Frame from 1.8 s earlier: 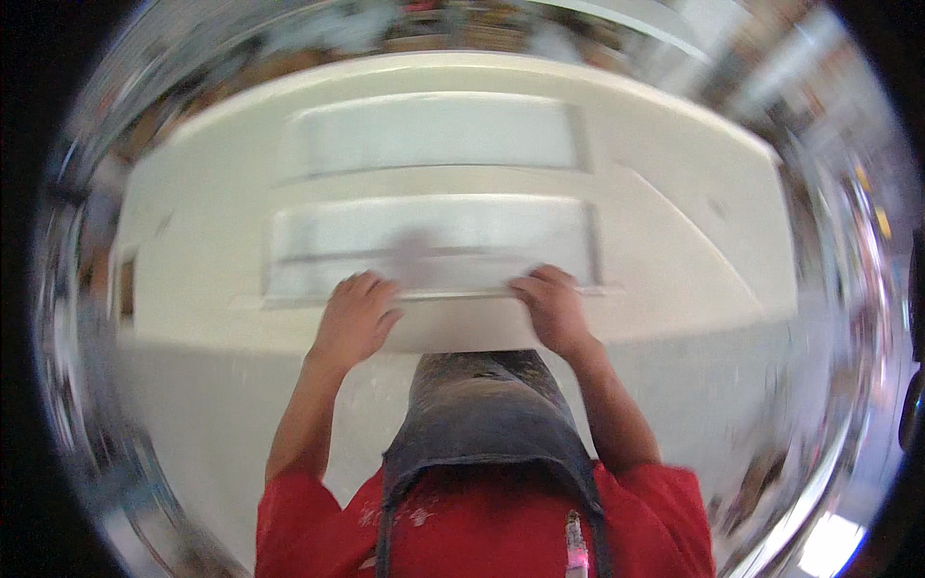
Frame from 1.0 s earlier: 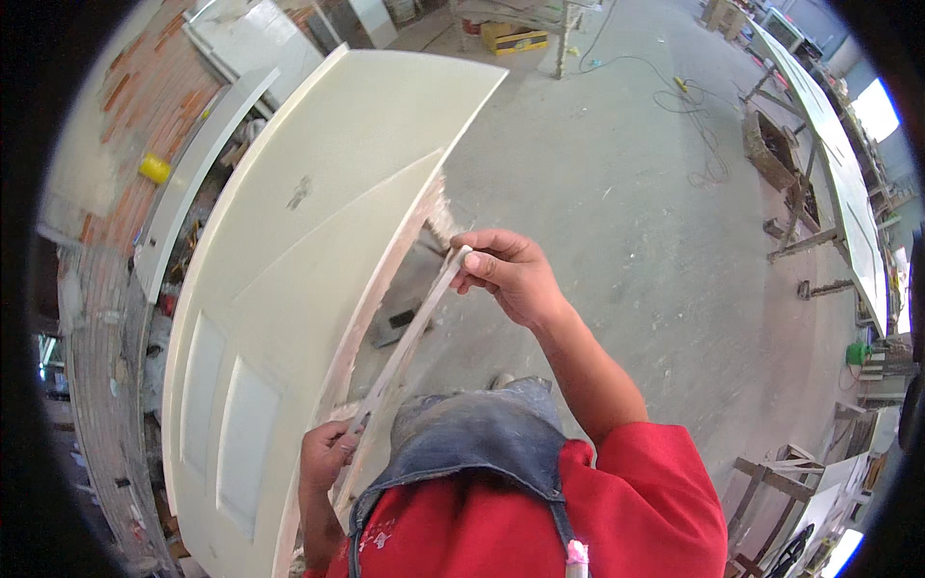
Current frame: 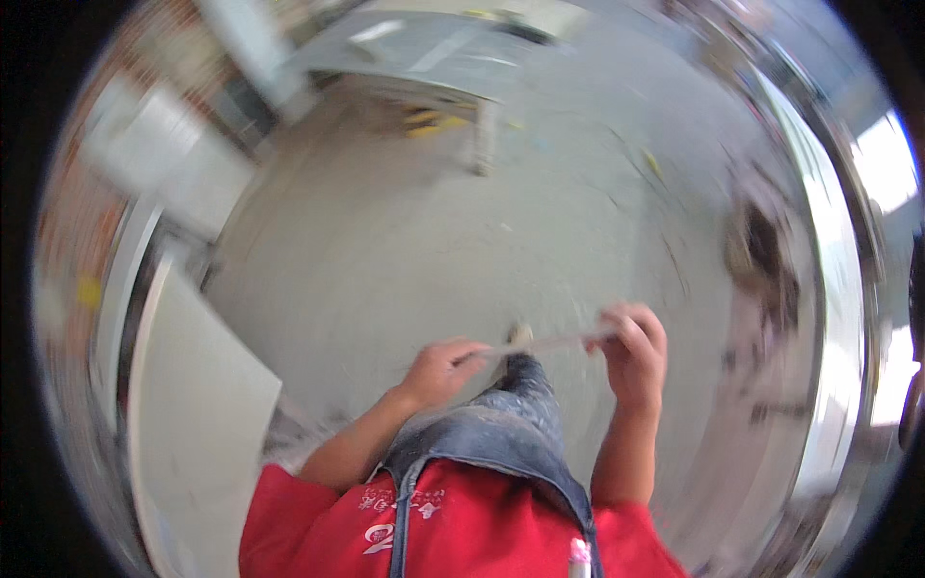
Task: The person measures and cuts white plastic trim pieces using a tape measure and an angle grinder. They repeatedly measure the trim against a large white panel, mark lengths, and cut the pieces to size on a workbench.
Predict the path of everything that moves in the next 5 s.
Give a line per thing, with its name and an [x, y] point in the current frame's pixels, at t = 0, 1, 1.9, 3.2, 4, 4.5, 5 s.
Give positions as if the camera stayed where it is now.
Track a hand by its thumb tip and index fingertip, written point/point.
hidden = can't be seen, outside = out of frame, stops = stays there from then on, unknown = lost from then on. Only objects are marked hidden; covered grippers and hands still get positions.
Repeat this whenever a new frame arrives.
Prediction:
white plastic trim strip: [532, 345] [327, 542] [222, 456] [456, 128] [451, 112] stops
white plastic trim strip: [201, 485] [201, 485] [132, 271] [545, 2] [518, 30] [448, 67] [435, 89]
left hand: [482, 369]/[483, 355] [308, 550]/[309, 542] [203, 463]/[197, 458] [495, 101]/[495, 101] [485, 90]/[492, 88] [402, 91]/[399, 88] [359, 95]/[351, 98]
right hand: [627, 323]/[613, 324] [249, 460]/[246, 450] [226, 258]/[228, 260] [576, 77]/[579, 77] [566, 78]/[568, 75] [545, 103]/[544, 97] [527, 100]/[525, 95]

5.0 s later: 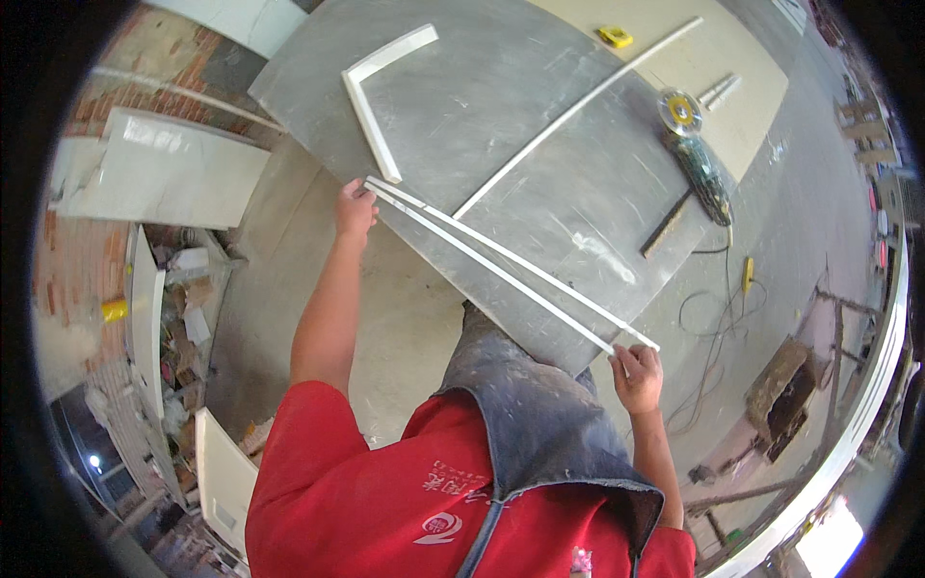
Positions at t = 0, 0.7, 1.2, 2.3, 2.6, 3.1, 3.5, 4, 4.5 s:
white plastic trim strip: [513, 257] [519, 270] [517, 269] [513, 264] [510, 261] [573, 294] [572, 294] [564, 292] [544, 286]
white plastic trim strip: [490, 266] [528, 281] [528, 278] [522, 272] [514, 268] [571, 296] [545, 286] [515, 277] [540, 288]
left hand: [372, 193]/[362, 182] [348, 181]/[344, 168] [349, 182]/[341, 166] [344, 178]/[339, 163] [338, 182]/[336, 166] [522, 282]/[544, 261] [554, 301]/[578, 283] [538, 289]/[560, 280] [551, 306]/[564, 296]
right hand: [615, 357]/[618, 347] [627, 357]/[642, 356] [632, 348]/[638, 342] [629, 346]/[635, 339] [624, 349]/[632, 341] [619, 349]/[625, 337] [614, 367]/[617, 357] [598, 360]/[600, 351] [687, 317]/[697, 305]

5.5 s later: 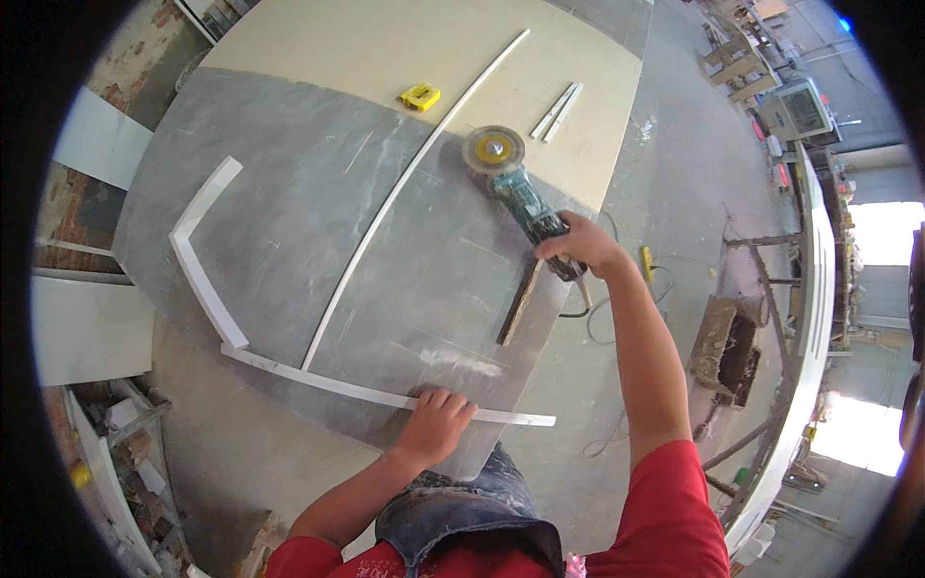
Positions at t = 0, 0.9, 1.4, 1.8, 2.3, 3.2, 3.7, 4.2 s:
white plastic trim strip: [387, 399] [446, 405] stops
white plastic trim strip: [387, 402] [445, 408] stops
teal angle grinder: [526, 207] [609, 447] [561, 457] [559, 457] [560, 455] [564, 477] [565, 476] [563, 468]
left hand: [465, 420]/[473, 407] [492, 425]/[505, 403] [487, 415]/[500, 405] stops
right hand: [540, 250]/[545, 239] [604, 448]/[608, 414] [545, 469]/[565, 442] [542, 467]/[563, 440] [544, 464]/[564, 437] [567, 467]/[542, 469] [565, 465]/[543, 463] [563, 454]/[549, 444]

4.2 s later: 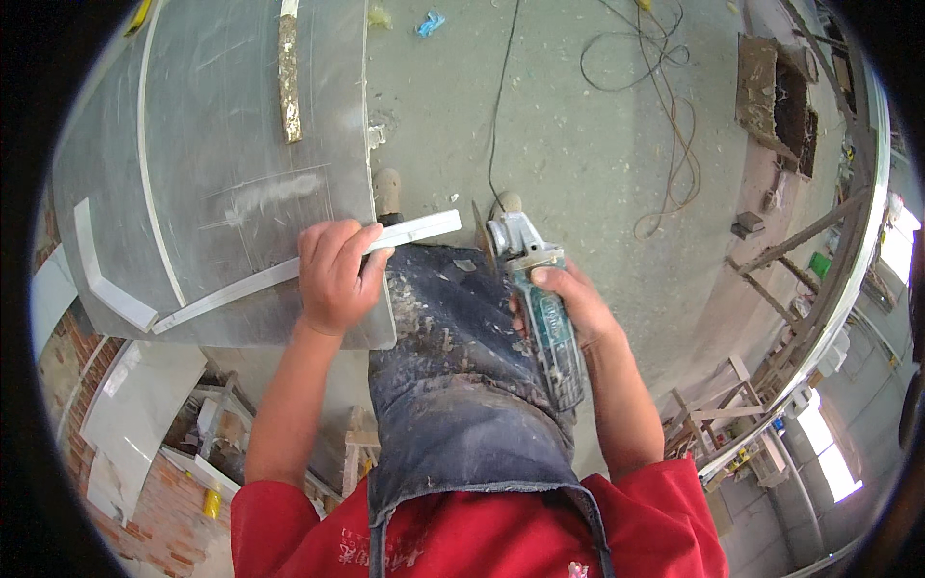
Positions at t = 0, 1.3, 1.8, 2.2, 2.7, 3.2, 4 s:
white plastic trim strip: [303, 266] [305, 264] [310, 262] [312, 260] [346, 230] [346, 228] [338, 231]
white plastic trim strip: [303, 270] [306, 269] [310, 267] [312, 264] [347, 234] [347, 233] [340, 236]
teal angle grinder: [538, 301] [540, 245] [514, 283] [507, 284] [513, 270] [473, 262] [575, 189]
left hand: [381, 250]/[377, 228] [374, 255]/[370, 232] [372, 254]/[368, 232] [370, 252]/[366, 229] [410, 208]/[406, 184] stops
right hand: [534, 273]/[522, 255] [532, 241]/[510, 215] [505, 264]/[490, 240] [496, 256]/[487, 241] [527, 226]/[507, 224] [499, 216]/[474, 218] [566, 177]/[537, 164]

